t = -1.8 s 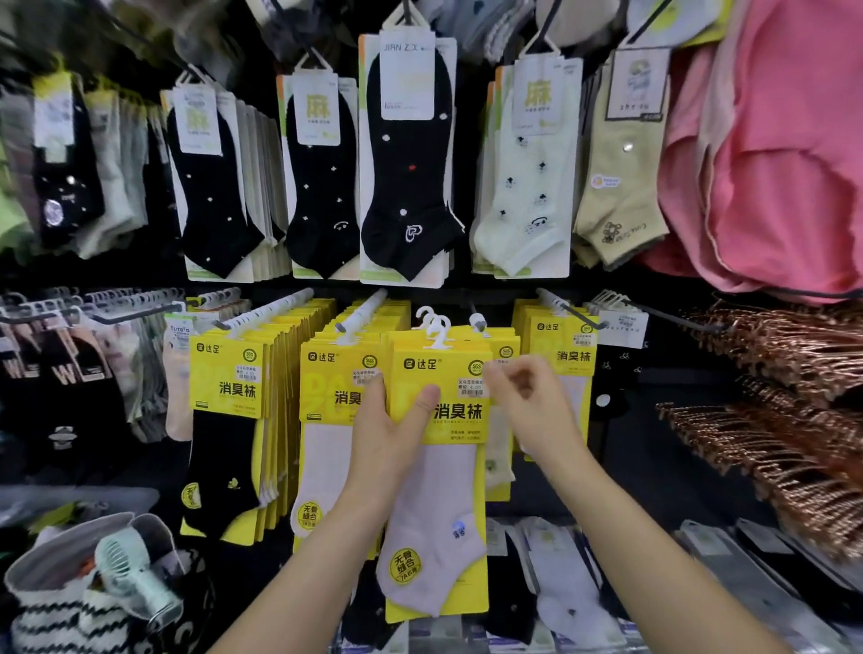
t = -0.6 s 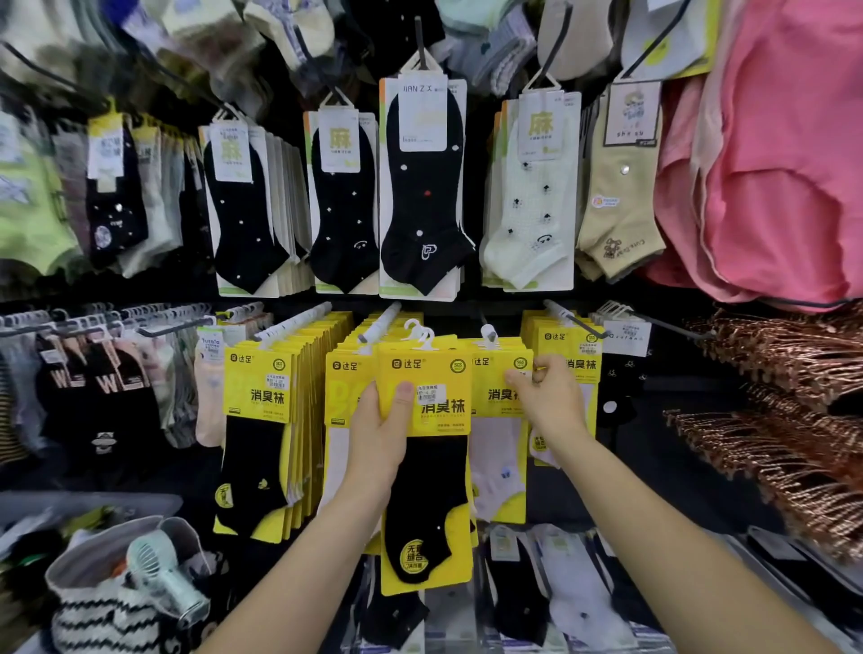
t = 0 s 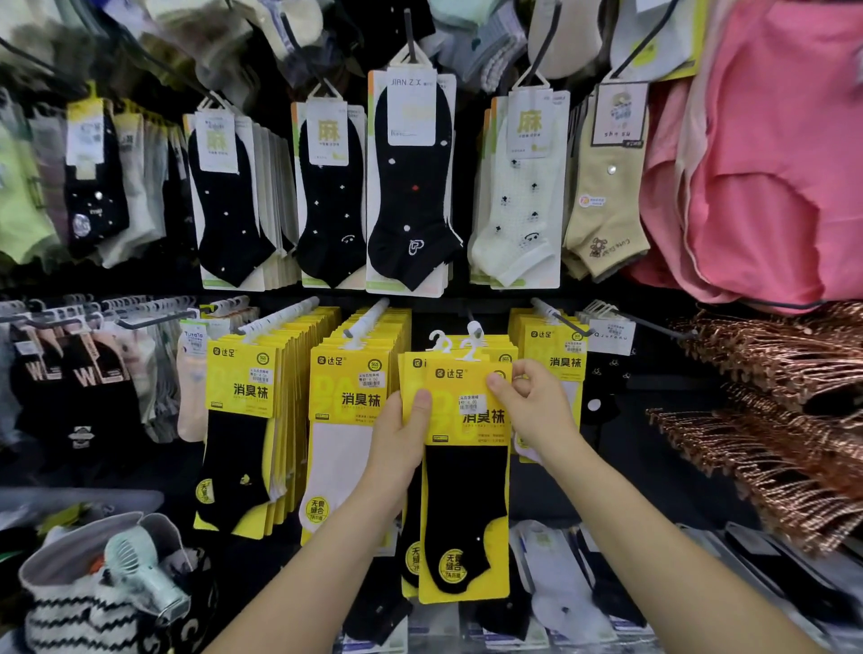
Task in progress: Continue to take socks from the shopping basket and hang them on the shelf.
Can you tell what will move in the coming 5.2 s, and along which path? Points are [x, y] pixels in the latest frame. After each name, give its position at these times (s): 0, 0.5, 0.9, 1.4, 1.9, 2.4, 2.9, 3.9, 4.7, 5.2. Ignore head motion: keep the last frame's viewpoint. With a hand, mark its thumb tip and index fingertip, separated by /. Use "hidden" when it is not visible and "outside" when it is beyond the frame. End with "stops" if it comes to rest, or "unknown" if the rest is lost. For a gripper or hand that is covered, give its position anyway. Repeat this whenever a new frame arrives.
black no-show socks on yellow card: [465, 479] [504, 451] [481, 441] [490, 442] hidden hidden hidden hidden hidden hidden
black ankle socks on yellow card: [410, 492] [395, 449] [404, 452] [431, 464] [492, 451] [471, 441] [459, 351] hidden hidden hidden
cream socks on yellow card: hidden hidden hidden hidden [414, 447] [393, 453] [452, 478] [475, 439] stops
left hand: [423, 385]/[434, 384] [365, 370]/[378, 370] [378, 372]/[392, 373] [415, 381]/[426, 382] [386, 378]/[400, 379] [369, 383]/[381, 388] [450, 400]/[457, 413] [477, 378]/[456, 343] outside/[417, 629] outside
right hand: [488, 372]/[503, 387] [530, 359]/[537, 356] [498, 351]/[507, 350] [471, 354]/[483, 365] [510, 351]/[516, 344] [486, 352]/[496, 362] [484, 349]/[484, 362] [474, 365]/[508, 336] outside/[507, 643] outside

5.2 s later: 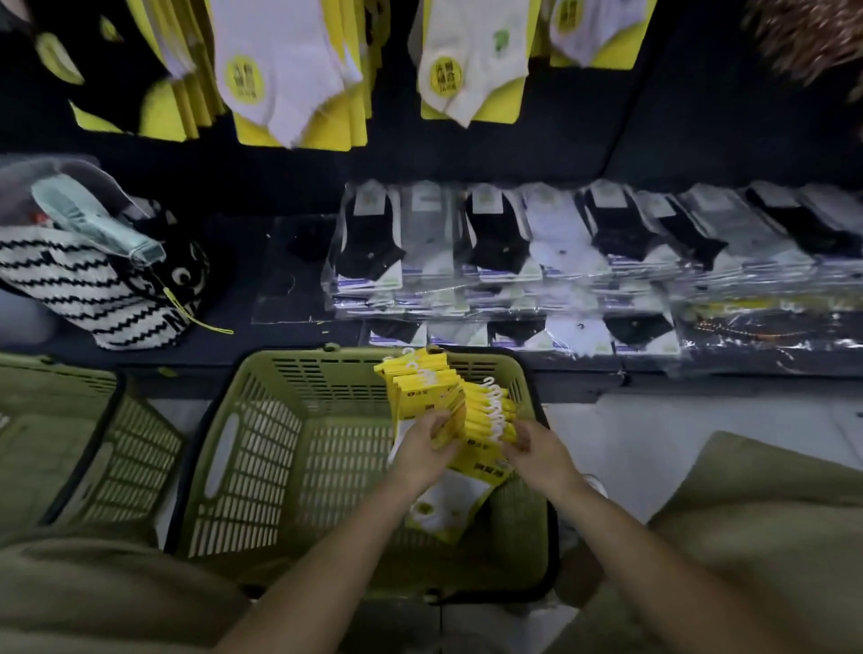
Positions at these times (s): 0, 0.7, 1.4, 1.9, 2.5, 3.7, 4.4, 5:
white socks on yellow card: [456, 485] [476, 468] [434, 491] [441, 447] [463, 276] outside outside hidden
gray socks on yellow card: hidden hidden hidden hidden [385, 263] outside outside outside
left hand: [455, 441]/[446, 413] [472, 457]/[456, 411] [422, 494]/[402, 436] [432, 397]/[408, 354] [422, 123]/[398, 100] outside outside outside
right hand: [497, 443]/[505, 425] [496, 454]/[496, 422] [437, 500]/[456, 441] [448, 386]/[478, 359] [479, 100]/[483, 113] outside outside outside

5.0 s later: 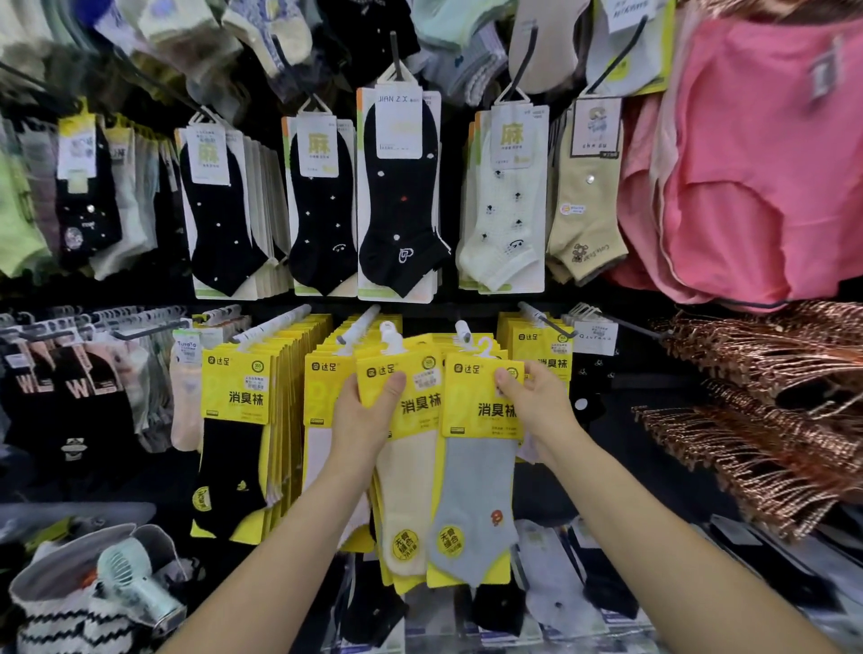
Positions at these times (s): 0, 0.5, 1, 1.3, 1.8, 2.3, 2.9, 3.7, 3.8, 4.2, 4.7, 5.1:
gray socks on yellow card: [476, 472] [472, 447] [492, 471] hidden hidden hidden hidden hidden hidden hidden hidden hidden
cream socks on yellow card: [405, 465] [369, 463] [428, 470] [463, 473] [471, 448] [472, 428] hidden hidden hidden hidden hidden hidden
gray socks on yellow card: hidden hidden hidden [407, 481] [371, 468] [399, 468] [459, 474] [466, 454] [471, 462] [473, 448] [470, 434] [504, 464]
black no-show socks on yellow card: hidden hidden hidden hidden hidden hidden [403, 479] [378, 468] [377, 468] [372, 467] [394, 476] [452, 478]
left hand: [399, 369]/[366, 357] [357, 370]/[344, 366] [421, 371]/[406, 365] [413, 364]/[414, 366] [349, 361]/[344, 359] [380, 361]/[371, 358] [399, 372]/[410, 371] [345, 366]/[357, 374] [341, 365]/[354, 372] [336, 360]/[348, 366] [367, 370]/[379, 374] [416, 372]/[427, 378]
right hand: [496, 366]/[496, 366] [480, 358]/[502, 350] [426, 378]/[458, 386] [471, 370]/[475, 373] [476, 363]/[490, 363] [479, 363]/[504, 365] [472, 371]/[481, 372] [468, 363]/[494, 352] [474, 367]/[493, 360] [482, 351]/[505, 346] [489, 360]/[511, 364] [463, 370]/[481, 372]

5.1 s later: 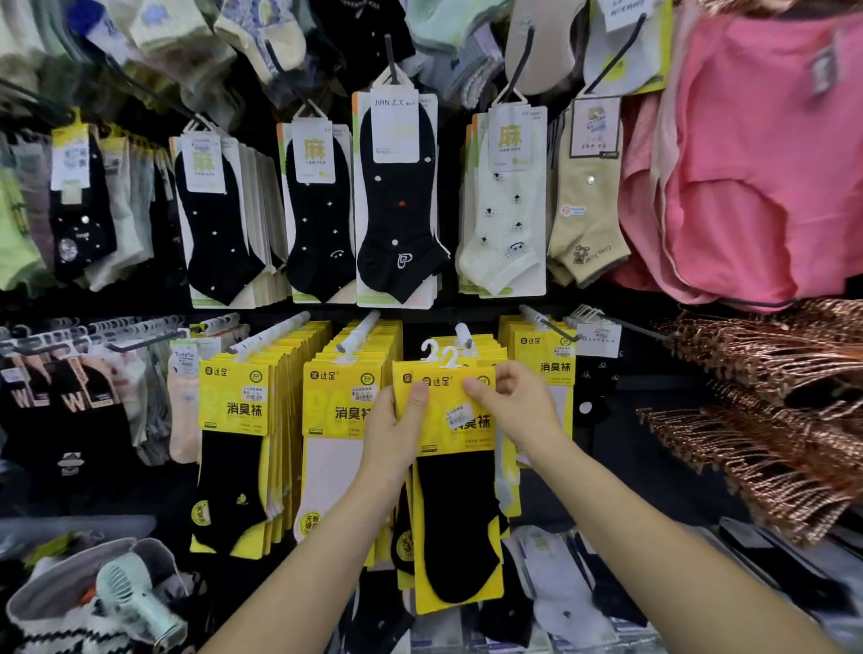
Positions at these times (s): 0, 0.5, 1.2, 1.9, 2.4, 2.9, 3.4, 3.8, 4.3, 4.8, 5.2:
black no-show socks on yellow card: [456, 488] [477, 461] [484, 437] hidden hidden hidden hidden hidden hidden hidden hidden
black ankle socks on yellow card: [402, 512] [386, 468] [425, 470] [480, 452] [486, 448] hidden hidden hidden hidden hidden hidden
black ankle socks on yellow card: hidden hidden hidden [384, 465] [417, 482] [473, 462] [461, 451] [466, 454] [464, 456] [465, 449] [474, 444]
left hand: [417, 379]/[428, 385] [345, 382]/[357, 404] [396, 380]/[402, 406] [360, 382]/[368, 407] [410, 388]/[419, 403] [446, 377]/[440, 366] [468, 366]/[427, 343] [468, 366]/[447, 341] [469, 398]/[461, 392] [466, 477]/[423, 463] outside/[429, 650]
right hand: [464, 377]/[483, 378] [493, 359]/[496, 367] [490, 358]/[500, 364] [496, 356]/[503, 363] [497, 356]/[511, 365] [491, 353]/[497, 355] [474, 374]/[508, 345] [467, 376]/[476, 351] [462, 414]/[469, 395] [474, 491]/[492, 453] outside/[497, 633]

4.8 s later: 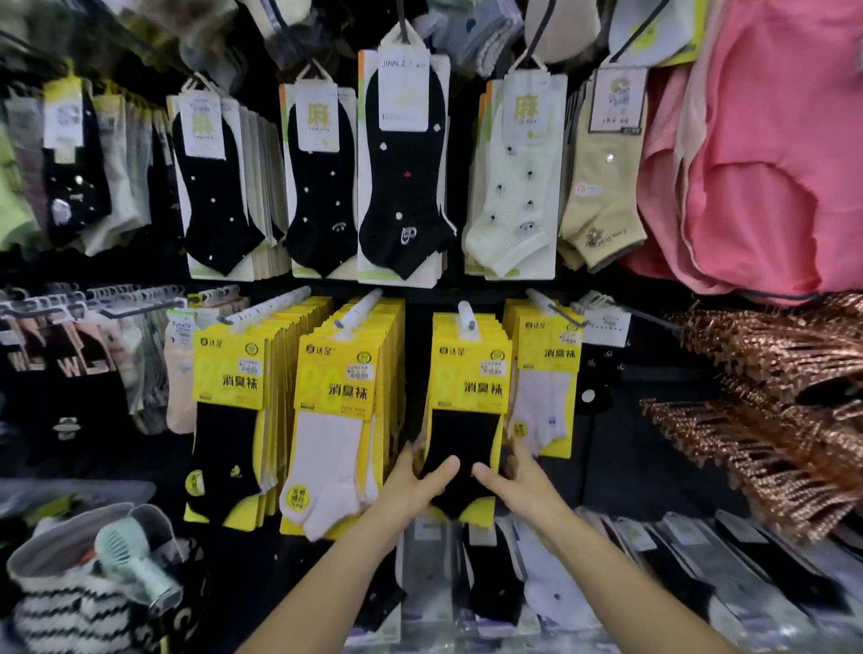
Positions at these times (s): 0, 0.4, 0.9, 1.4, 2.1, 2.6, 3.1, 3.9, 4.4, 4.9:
white socks on yellow card: hidden outside outside outside outside outside outside [477, 567] [485, 445] [469, 435]
white socks on yellow card: hidden hidden hidden hidden hidden hidden hidden [418, 549] [387, 483] [379, 479]
left hand: [462, 459]/[420, 443] outside/[418, 626] outside outside outside outside outside/[399, 650] [445, 474]/[410, 423] [372, 379]/[336, 353] [372, 372]/[343, 350]
right hand: [470, 474]/[490, 436] outside/[487, 613] outside outside outside outside outside [488, 457]/[489, 451] [500, 351]/[499, 362] [483, 358]/[488, 372]

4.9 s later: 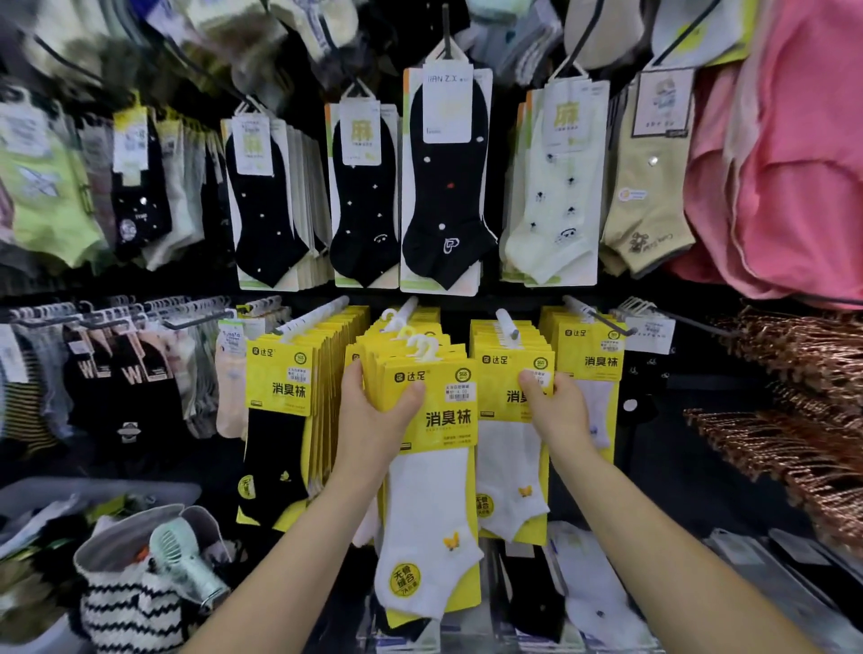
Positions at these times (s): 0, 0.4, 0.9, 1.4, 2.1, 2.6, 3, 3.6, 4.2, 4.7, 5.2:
white socks on yellow card: [512, 445] [536, 466] hidden hidden hidden hidden hidden hidden hidden hidden hidden
white socks on yellow card: [429, 488] [470, 493] [507, 468] [503, 445] [536, 480] hidden hidden hidden hidden hidden hidden
black no-show socks on yellow card: hidden hidden [440, 482] [406, 490] [479, 487] [524, 451] [506, 442] hidden hidden hidden hidden
gray socks on yellow card: hidden hidden hidden hidden hidden [430, 467] [426, 473] [520, 479] [516, 453] [511, 438] hidden
bunch of sock packs, cream pair in front: hidden hidden hidden hidden hidden hidden hidden [464, 477] [416, 454] [438, 468] [503, 480]
left hand: [419, 382]/[391, 361] [458, 380]/[428, 358] [432, 370]/[390, 349] [388, 376]/[362, 359] [460, 371]/[406, 348] [410, 368]/[383, 348] [407, 366]/[389, 349] [471, 367]/[460, 354] [390, 354]/[381, 342] [419, 363]/[414, 354] [491, 375]/[478, 361]
right hand: [524, 368]/[529, 382] [469, 379]/[496, 393] [542, 357]/[546, 375] [521, 357]/[533, 374] [494, 372]/[511, 393] [540, 350]/[548, 366] [521, 362]/[532, 377] [515, 382]/[519, 384] [530, 363]/[535, 372] [523, 373]/[547, 374] [507, 380]/[536, 380]

